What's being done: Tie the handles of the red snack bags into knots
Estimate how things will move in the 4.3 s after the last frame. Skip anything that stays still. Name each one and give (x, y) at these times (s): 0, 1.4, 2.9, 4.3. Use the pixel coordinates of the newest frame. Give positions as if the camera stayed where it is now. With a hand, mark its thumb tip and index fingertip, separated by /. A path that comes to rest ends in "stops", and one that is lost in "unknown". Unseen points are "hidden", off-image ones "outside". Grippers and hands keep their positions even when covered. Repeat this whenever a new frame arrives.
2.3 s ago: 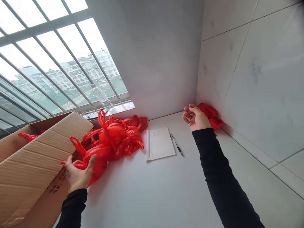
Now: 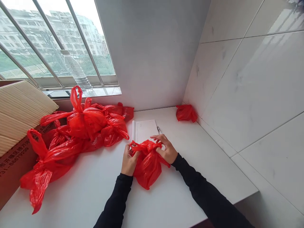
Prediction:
red plastic snack bag: (148, 163) (146, 151) (138, 156) (148, 152)
left hand: (142, 148)/(137, 146) (124, 149)/(126, 147) (118, 150)/(124, 150) (144, 153)/(140, 146)
right hand: (157, 149)/(151, 140) (168, 134)/(165, 139) (147, 161)/(144, 163) (156, 153)/(149, 151)

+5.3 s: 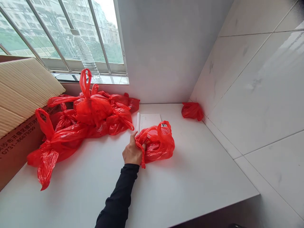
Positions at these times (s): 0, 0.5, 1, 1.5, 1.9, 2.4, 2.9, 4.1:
red plastic snack bag: (156, 143) (156, 144) (156, 144) (152, 145) (148, 145) (146, 147) (148, 148) (155, 145)
left hand: (143, 142)/(137, 133) (143, 143)/(136, 133) (145, 142)/(137, 132) (142, 144)/(136, 132) (140, 142)/(134, 131) (136, 140)/(132, 130) (138, 141)/(135, 131) (156, 152)/(150, 132)

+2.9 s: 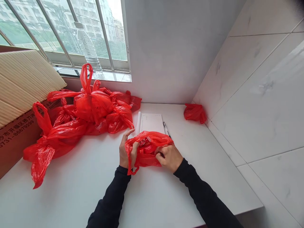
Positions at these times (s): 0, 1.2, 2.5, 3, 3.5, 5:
red plastic snack bag: (148, 149) (155, 147) (150, 143) (155, 141) (152, 140) (145, 146)
left hand: (137, 141)/(135, 130) (156, 154)/(151, 133) (148, 149)/(143, 131) (146, 142)/(141, 129) (146, 144)/(140, 129) (140, 137)/(134, 127)
right hand: (160, 154)/(156, 157) (162, 146)/(159, 143) (159, 146)/(154, 142) unknown

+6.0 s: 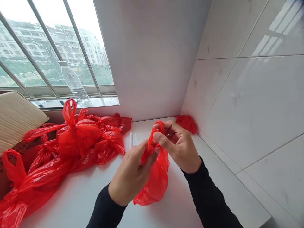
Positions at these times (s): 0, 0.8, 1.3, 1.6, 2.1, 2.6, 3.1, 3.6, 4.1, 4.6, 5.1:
red plastic snack bag: (154, 176) (146, 179) (144, 186) (141, 181) (142, 183) (144, 181) (144, 182) (143, 182) (143, 175) (146, 177) (145, 174)
left hand: (159, 151)/(155, 154) (156, 152)/(148, 168) (158, 157)/(142, 169) (143, 141)/(149, 153) (151, 157)/(159, 156) (151, 155)/(151, 164) (148, 156)/(144, 167) (146, 158)/(150, 157) (138, 145)/(144, 135) (137, 146)/(132, 151) (142, 150)/(140, 151)
right hand: (156, 134)/(155, 130) (149, 145)/(148, 139) (152, 142)/(146, 143) (157, 134)/(157, 143) (150, 140)/(142, 136) (147, 141)/(146, 151) (146, 145)/(145, 150) (146, 144)/(148, 154) (149, 138)/(155, 155) (150, 141)/(154, 149) (155, 135)/(157, 142)

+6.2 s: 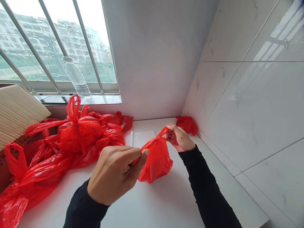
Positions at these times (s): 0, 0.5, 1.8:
red plastic snack bag: (155, 160) (156, 161) (158, 151)
left hand: (142, 156)/(125, 169) (144, 155)/(129, 168) (134, 160)/(113, 178)

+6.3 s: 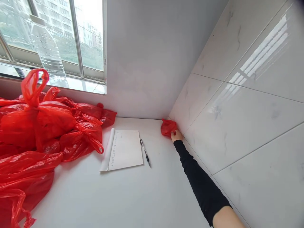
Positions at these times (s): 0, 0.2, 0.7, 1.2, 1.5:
red plastic snack bag: (169, 128) (170, 128) (151, 172) (123, 210) (119, 191)
right hand: (172, 129)/(174, 128) (173, 127)/(174, 127) (167, 158)/(164, 160) (135, 195)/(137, 181) (153, 172)/(149, 170)

